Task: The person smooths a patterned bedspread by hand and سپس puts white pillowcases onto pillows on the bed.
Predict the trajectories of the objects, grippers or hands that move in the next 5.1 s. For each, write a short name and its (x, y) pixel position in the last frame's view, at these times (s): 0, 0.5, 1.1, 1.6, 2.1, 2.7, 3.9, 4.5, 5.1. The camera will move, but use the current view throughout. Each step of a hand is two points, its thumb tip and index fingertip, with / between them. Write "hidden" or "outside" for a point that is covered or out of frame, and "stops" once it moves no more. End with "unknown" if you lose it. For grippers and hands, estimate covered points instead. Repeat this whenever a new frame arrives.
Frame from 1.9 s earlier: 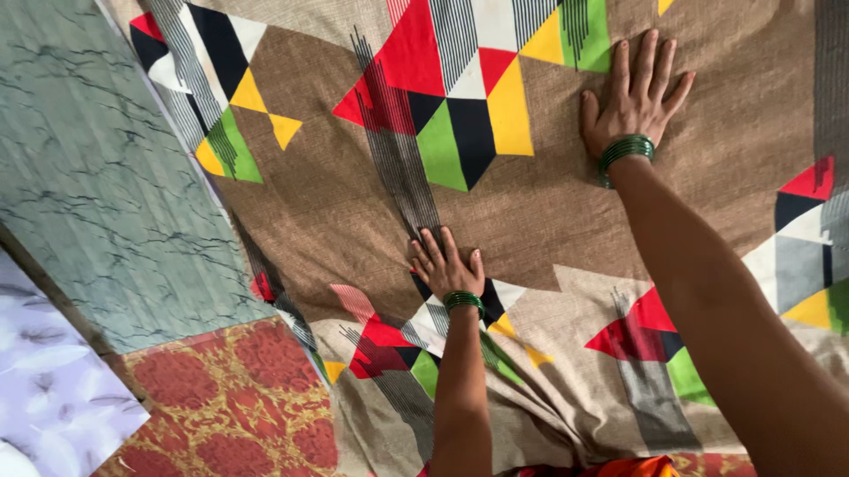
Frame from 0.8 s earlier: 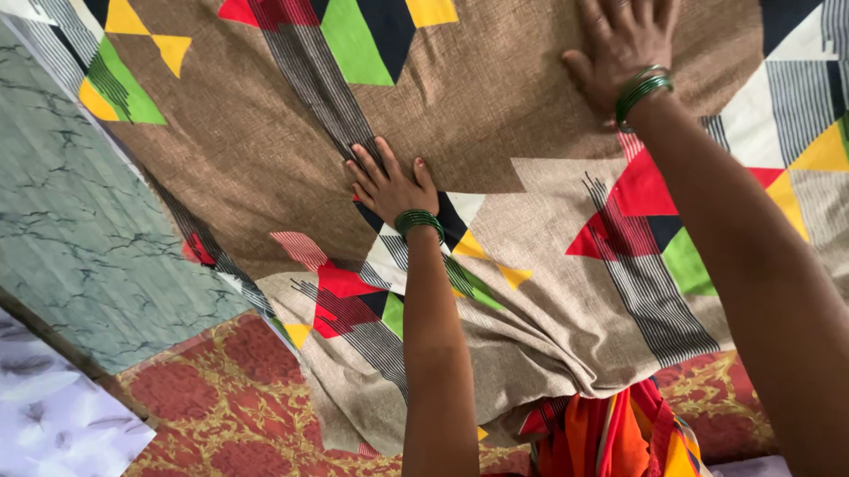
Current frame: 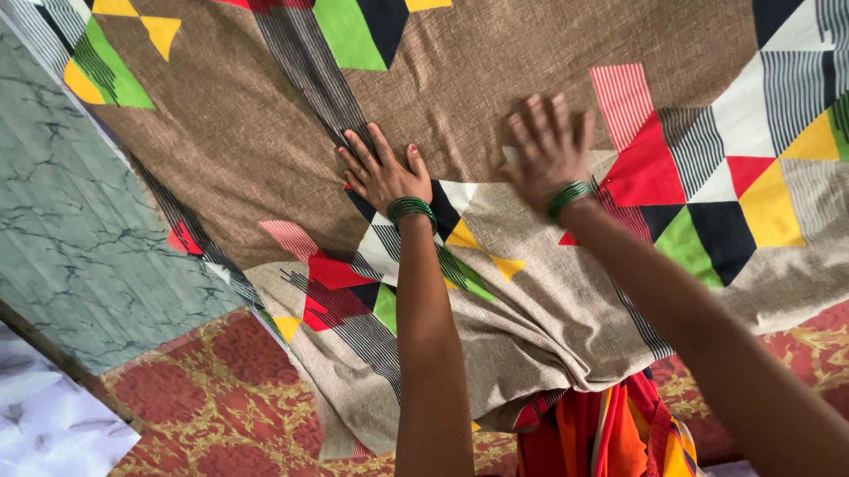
brown geometric-patterned bedspread: (478, 166) (469, 168) (498, 167) (488, 176) (499, 190) (522, 200) (534, 215) (484, 228) (463, 231)
left hand: (411, 145)/(369, 122) (412, 144)/(370, 122) (423, 145)/(378, 129) (488, 212)/(448, 189) (549, 260)/(520, 232) (514, 276)/(489, 253) (510, 277)/(490, 253) (515, 275)/(492, 254) (468, 326)/(453, 328)
right hand: (501, 170)/(518, 121) (590, 130)/(621, 74) (540, 212)/(546, 166) (547, 210)/(550, 165) (544, 210)/(547, 164) (533, 294)/(516, 258) (686, 247)/(704, 200) (568, 321)/(562, 281) (569, 316)/(562, 278)

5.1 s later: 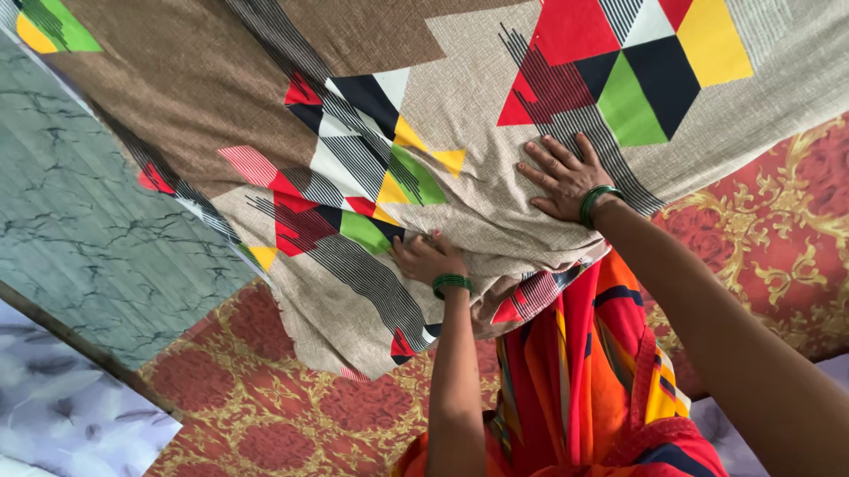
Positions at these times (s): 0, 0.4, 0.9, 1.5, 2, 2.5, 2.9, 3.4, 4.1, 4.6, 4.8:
brown geometric-patterned bedspread: (411, 133) (408, 146) (415, 144) (421, 139) (425, 132) (419, 141) (408, 160) (395, 150) stops
left hand: (433, 229)/(421, 236) (430, 256)/(428, 262) (479, 186)/(438, 178) (484, 218)/(432, 184) (491, 231)/(436, 185) (491, 232)/(437, 185) (487, 233)/(439, 185) (449, 131)/(409, 104) (430, 150)/(393, 123) (368, 185)/(323, 170) (363, 184)/(316, 174)
right hand: (532, 203)/(520, 166) (532, 200)/(527, 155) (531, 202)/(526, 159) (534, 204)/(526, 161) (503, 240)/(493, 203) (498, 133)/(517, 82) (446, 182)/(452, 138) (456, 182)/(460, 137) stops

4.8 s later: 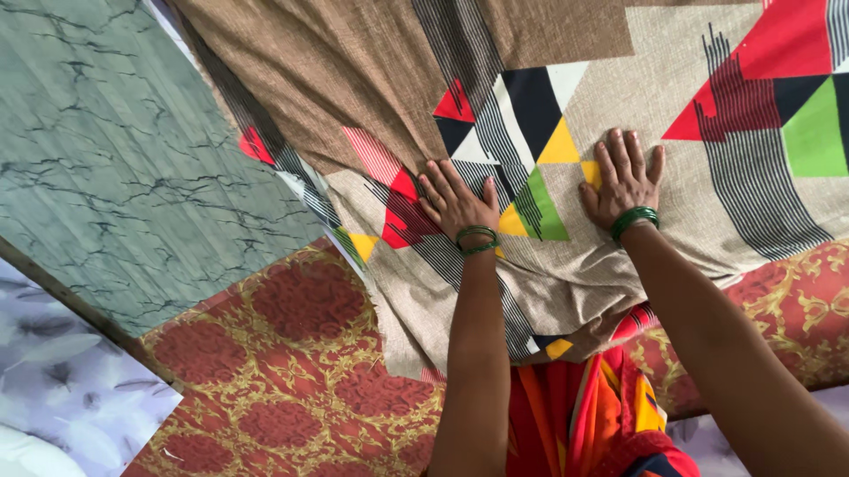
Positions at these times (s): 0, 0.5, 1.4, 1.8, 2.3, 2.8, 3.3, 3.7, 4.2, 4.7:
brown geometric-patterned bedspread: (524, 143) (523, 126) (520, 123) (521, 126) (523, 125) (514, 145) (497, 183) (508, 210) (515, 211) (510, 240)
left hand: (487, 178)/(439, 161) (488, 177)/(442, 161) (493, 180)/(446, 165) (492, 177)/(443, 162) (489, 179)/(442, 162) (487, 177)/(442, 160) (452, 261)/(417, 243) (455, 270)/(422, 250) (448, 266)/(416, 248) (446, 267)/(414, 251)
right hand: (584, 186)/(603, 142) (558, 112)/(593, 57) (434, 72)/(442, 17) (464, 125)/(468, 73) (498, 182)/(502, 147) (500, 180)/(504, 143) (502, 177)/(505, 137) (490, 180)/(499, 138) (492, 276)/(492, 238) (482, 314)/(495, 276)

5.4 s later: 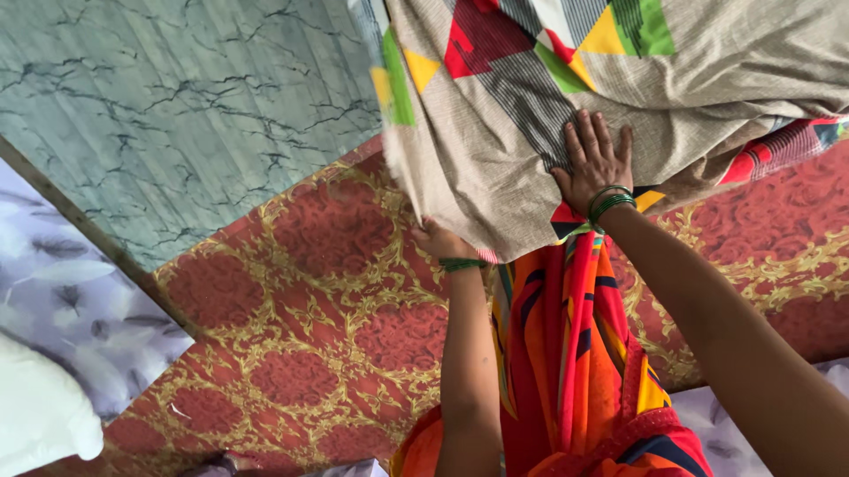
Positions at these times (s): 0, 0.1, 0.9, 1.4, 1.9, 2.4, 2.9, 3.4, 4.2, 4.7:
brown geometric-patterned bedspread: (577, 99) (557, 103) (544, 103) (530, 108) (508, 121) (540, 125) (537, 116) (521, 105) (515, 87) (548, 73)
left hand: (423, 209)/(427, 215) (419, 226)/(420, 218) (435, 251)/(416, 261) (512, 248)/(508, 241) (497, 250)/(497, 243) (476, 299)/(477, 291) (496, 238)/(491, 249) (483, 251)/(482, 259) (504, 222)/(516, 214) (529, 169)/(514, 155)
right hand: (552, 168)/(569, 121) (552, 169)/(569, 122) (520, 222)/(525, 179) (556, 240)/(569, 203) (637, 200)/(676, 194) (632, 242)/(640, 244) (663, 205)/(660, 210) (628, 204)/(627, 207) (665, 166)/(661, 165) (653, 138)/(644, 124)

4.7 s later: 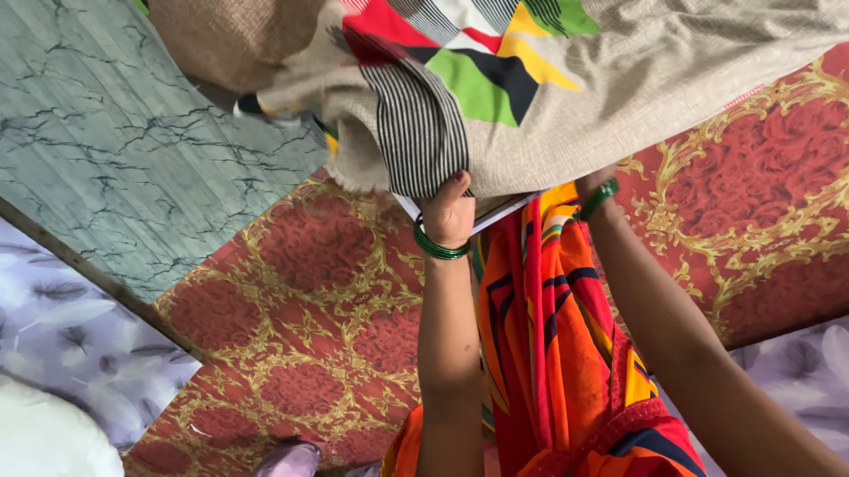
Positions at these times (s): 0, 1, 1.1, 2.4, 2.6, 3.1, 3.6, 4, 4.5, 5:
brown geometric-patterned bedspread: (478, 80) (446, 80) (446, 93) (468, 88) (463, 94) (519, 76) (504, 85) (500, 69) (494, 32) (491, 1)
left hand: (462, 180)/(445, 169) (472, 238)/(463, 220) (473, 241)/(459, 225) (436, 182)/(417, 176) (392, 168)/(359, 170) (417, 158)/(432, 147) (480, 166)/(446, 134) (462, 171)/(413, 146) (430, 103)/(380, 78) (429, 108)/(385, 85)
right hand: (597, 129)/(589, 114) (626, 120)/(701, 103) (563, 142)/(610, 98) (509, 165)/(530, 124) (509, 165)/(528, 124) (511, 165)/(529, 123) (509, 167)/(528, 126) (510, 166)/(529, 126) (511, 167)/(532, 126) (582, 73)/(590, 30)

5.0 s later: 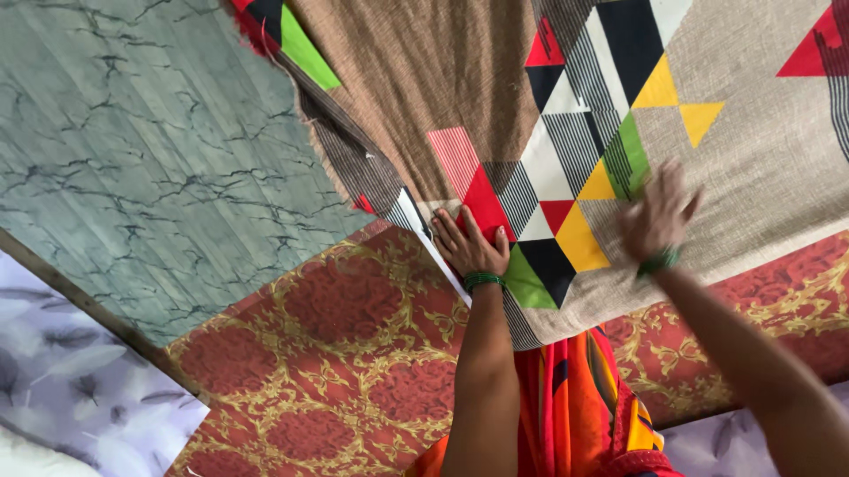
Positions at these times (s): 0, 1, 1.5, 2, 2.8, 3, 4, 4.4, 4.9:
brown geometric-patterned bedspread: (564, 139) (564, 133) (560, 137) (552, 138) (540, 118) (544, 118) (524, 107) (530, 111) (554, 105)
left hand: (501, 226)/(463, 205) (500, 227)/(463, 205) (500, 225)/(462, 205) (501, 223)/(463, 204) (509, 211)/(470, 189) (513, 136)/(492, 100) (456, 148)/(396, 159) (416, 136)/(390, 153) (421, 134)/(408, 138)
right hand: (637, 201)/(649, 170) (591, 85)/(624, 39) (509, 134)/(515, 82) (453, 134)/(448, 93) (531, 85)/(564, 38) (535, 88)/(565, 41) stops

